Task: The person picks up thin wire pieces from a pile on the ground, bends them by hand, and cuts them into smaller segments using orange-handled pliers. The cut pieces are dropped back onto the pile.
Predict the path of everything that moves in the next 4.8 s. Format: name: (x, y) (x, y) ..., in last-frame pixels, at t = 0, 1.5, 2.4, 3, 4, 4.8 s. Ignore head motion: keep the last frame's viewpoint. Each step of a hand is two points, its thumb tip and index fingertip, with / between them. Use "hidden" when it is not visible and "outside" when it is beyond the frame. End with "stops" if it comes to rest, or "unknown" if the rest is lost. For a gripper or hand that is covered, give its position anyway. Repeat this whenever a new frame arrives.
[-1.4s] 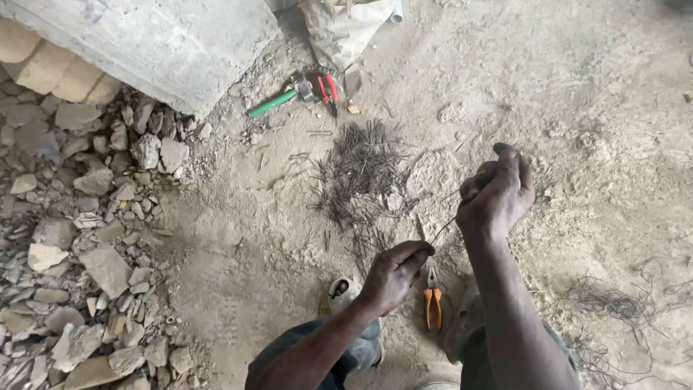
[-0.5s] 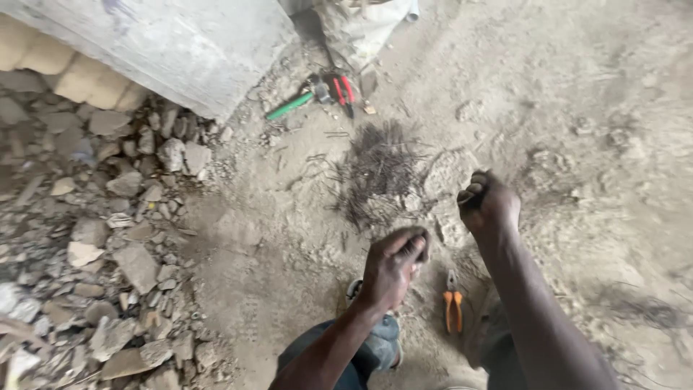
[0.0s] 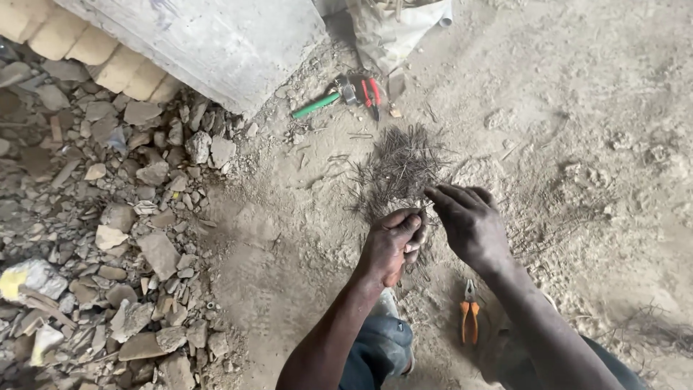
thin wire piece: (423, 206) (446, 259) (448, 269) (462, 234) (447, 235) (438, 216)
left hand: (420, 216)/(427, 216) (429, 225)/(435, 224) (447, 239)/(455, 244) (449, 254)/(460, 257) (439, 238)/(448, 236) (400, 233)/(404, 230)
right hand: (436, 206)/(425, 194) (419, 200)/(410, 231) (444, 190)/(418, 227) (471, 165)/(451, 216) (460, 173)/(427, 210) (458, 176)/(462, 217)

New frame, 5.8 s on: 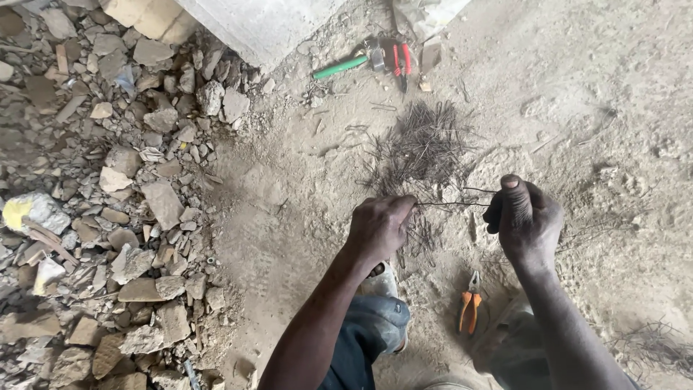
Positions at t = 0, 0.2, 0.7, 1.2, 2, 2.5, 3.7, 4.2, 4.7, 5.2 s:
orange-handled pliers: (471, 302) (471, 302) (471, 302) (471, 302) (471, 302) (471, 302) (471, 302) (470, 294) (466, 258) (450, 232)
thin wire piece: (460, 203) (456, 200) (422, 199) (420, 210) (416, 206) (435, 198) (488, 186) (595, 170) (508, 167) (473, 181)
left hand: (410, 215)/(412, 211) (407, 203)/(408, 208) (386, 182)/(395, 189) (385, 179)/(387, 179) (389, 180)/(390, 175) (407, 177)/(408, 167) (460, 257)/(458, 253) (471, 323)/(470, 283) (472, 265)/(469, 244) (449, 266)/(446, 235)
right hand: (507, 168)/(488, 210) (501, 170)/(486, 210) (452, 214)/(451, 228) (436, 231)/(431, 232) (437, 234)/(434, 237) (453, 223)/(448, 232) (502, 209)/(492, 206) (614, 235)/(603, 227) (524, 199)/(512, 191) (482, 202)/(471, 198)

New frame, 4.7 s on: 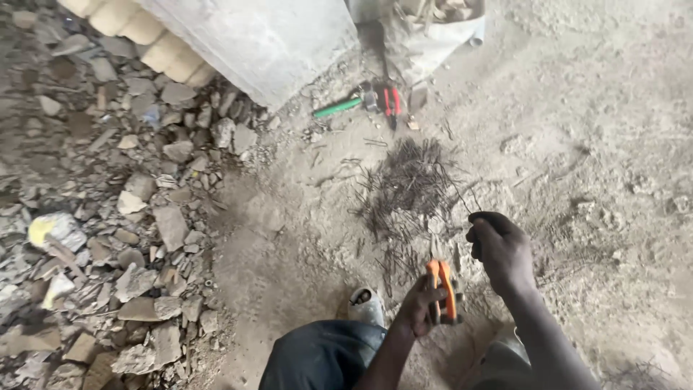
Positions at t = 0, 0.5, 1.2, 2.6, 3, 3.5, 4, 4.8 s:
orange-handled pliers: (440, 284) (413, 258) (415, 244) (404, 226) (389, 225) stops
thin wire piece: (463, 195) (434, 208) (427, 215) (427, 209) (422, 205) (413, 207) (415, 208) (419, 210)
left hand: (447, 291)/(446, 271) (416, 288)/(415, 259) (427, 280)/(415, 257) (402, 267)/(401, 247) (403, 266)/(403, 232) (395, 266)/(402, 228) (394, 268)/(404, 243) (397, 270)/(402, 253)
right hand: (477, 224)/(470, 217) (442, 227)/(435, 223) (436, 233)/(430, 228) (445, 221)/(428, 215) (447, 209)/(431, 197) (432, 214)/(421, 199) (431, 214)/(422, 202) (437, 214)/(429, 202)

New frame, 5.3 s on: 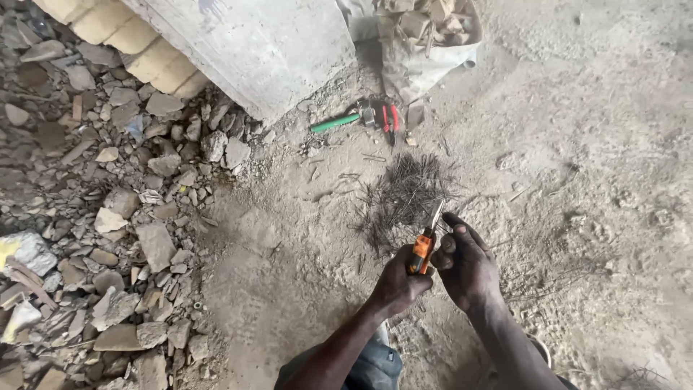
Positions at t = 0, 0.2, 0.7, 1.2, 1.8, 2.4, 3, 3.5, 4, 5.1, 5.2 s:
orange-handled pliers: (426, 242) (425, 239) (426, 240) (430, 237) (425, 236) (426, 237) (418, 237) (412, 233) (361, 218) (455, 358) (455, 358)
left hand: (426, 283)/(428, 259) (425, 280)/(425, 259) (418, 277)/(419, 260) (426, 272)/(425, 238) (420, 274)/(415, 240) (422, 275)/(417, 252) (415, 269)/(411, 252) (410, 259)/(404, 242) (374, 249)/(365, 241) (447, 326)/(446, 312) (458, 303)/(458, 292)
right hand: (460, 227)/(450, 216) (480, 224)/(451, 214) (487, 226)/(448, 210) (467, 232)/(454, 207) (489, 227)/(436, 210) (458, 234)/(446, 214) (451, 233)/(438, 214) (445, 234)/(436, 217) (421, 243)/(431, 221) (536, 296)/(529, 295) (540, 303)/(536, 301)

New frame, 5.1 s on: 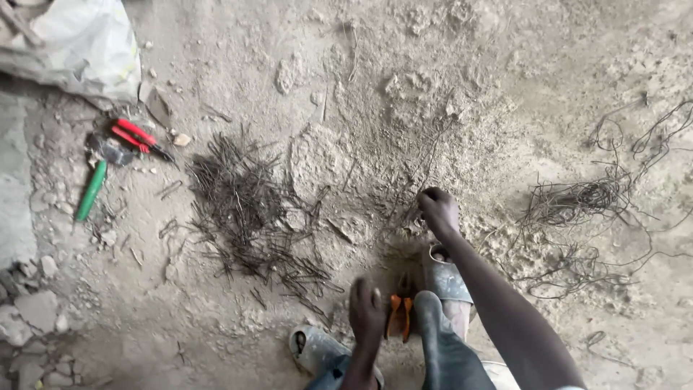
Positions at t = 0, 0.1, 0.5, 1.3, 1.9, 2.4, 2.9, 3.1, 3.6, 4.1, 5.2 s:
long thin wire piece: (409, 195) (409, 195) (412, 204) (460, 197) (311, 237) (298, 224) (313, 211) (303, 258) (279, 221) (295, 210) (179, 243)
thin wire strand: (430, 173) (434, 183) (490, 198) (498, 202) (506, 206) stops
left hand: (375, 288)/(366, 273) (365, 263)/(360, 249) (375, 253)/(375, 251) (320, 376)/(322, 365) outside (265, 378)/outside (292, 342)/(299, 334) (291, 374)/(299, 356) (301, 382)/(303, 364) (304, 365)/(311, 372) (259, 373)/(259, 356)
right hand: (421, 196)/(416, 197) (428, 200)/(425, 199) (479, 204)/(478, 207) (302, 359)/(297, 330) (227, 374)/(227, 349) (241, 328)/(242, 314) (279, 254)/(251, 254) (258, 265)/(236, 266) (233, 292)/(213, 288) (233, 298)/(221, 290) (223, 372)/(198, 376)

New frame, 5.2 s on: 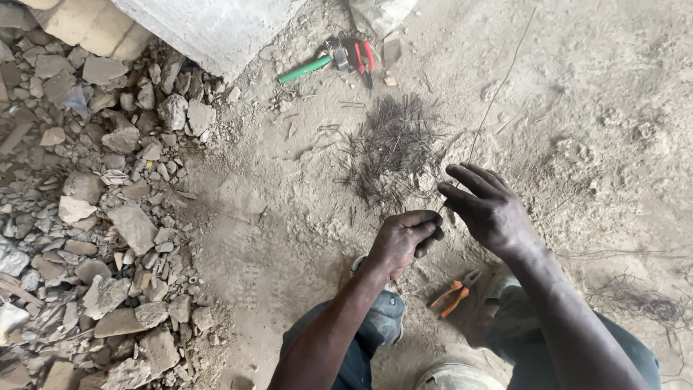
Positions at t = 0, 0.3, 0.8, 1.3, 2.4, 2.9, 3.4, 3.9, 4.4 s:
long thin wire piece: (483, 119) (443, 195) (427, 212) (437, 210) (451, 264) (430, 281) (442, 215) (444, 208) (449, 205)
left hand: (434, 226)/(441, 217) (432, 222)/(439, 215) (418, 209)/(425, 205) (416, 208)/(422, 207) (453, 231)/(461, 236) (462, 230)/(462, 239) (445, 216)/(448, 229) (443, 215)/(437, 225) (432, 218)/(438, 220)
right hand: (447, 201)/(439, 191) (447, 200)/(437, 188) (428, 229)/(414, 219) (437, 201)/(433, 220) (461, 175)/(439, 212) (456, 175)/(438, 216) (441, 168)/(428, 197) (463, 174)/(451, 181) (498, 162)/(487, 164)

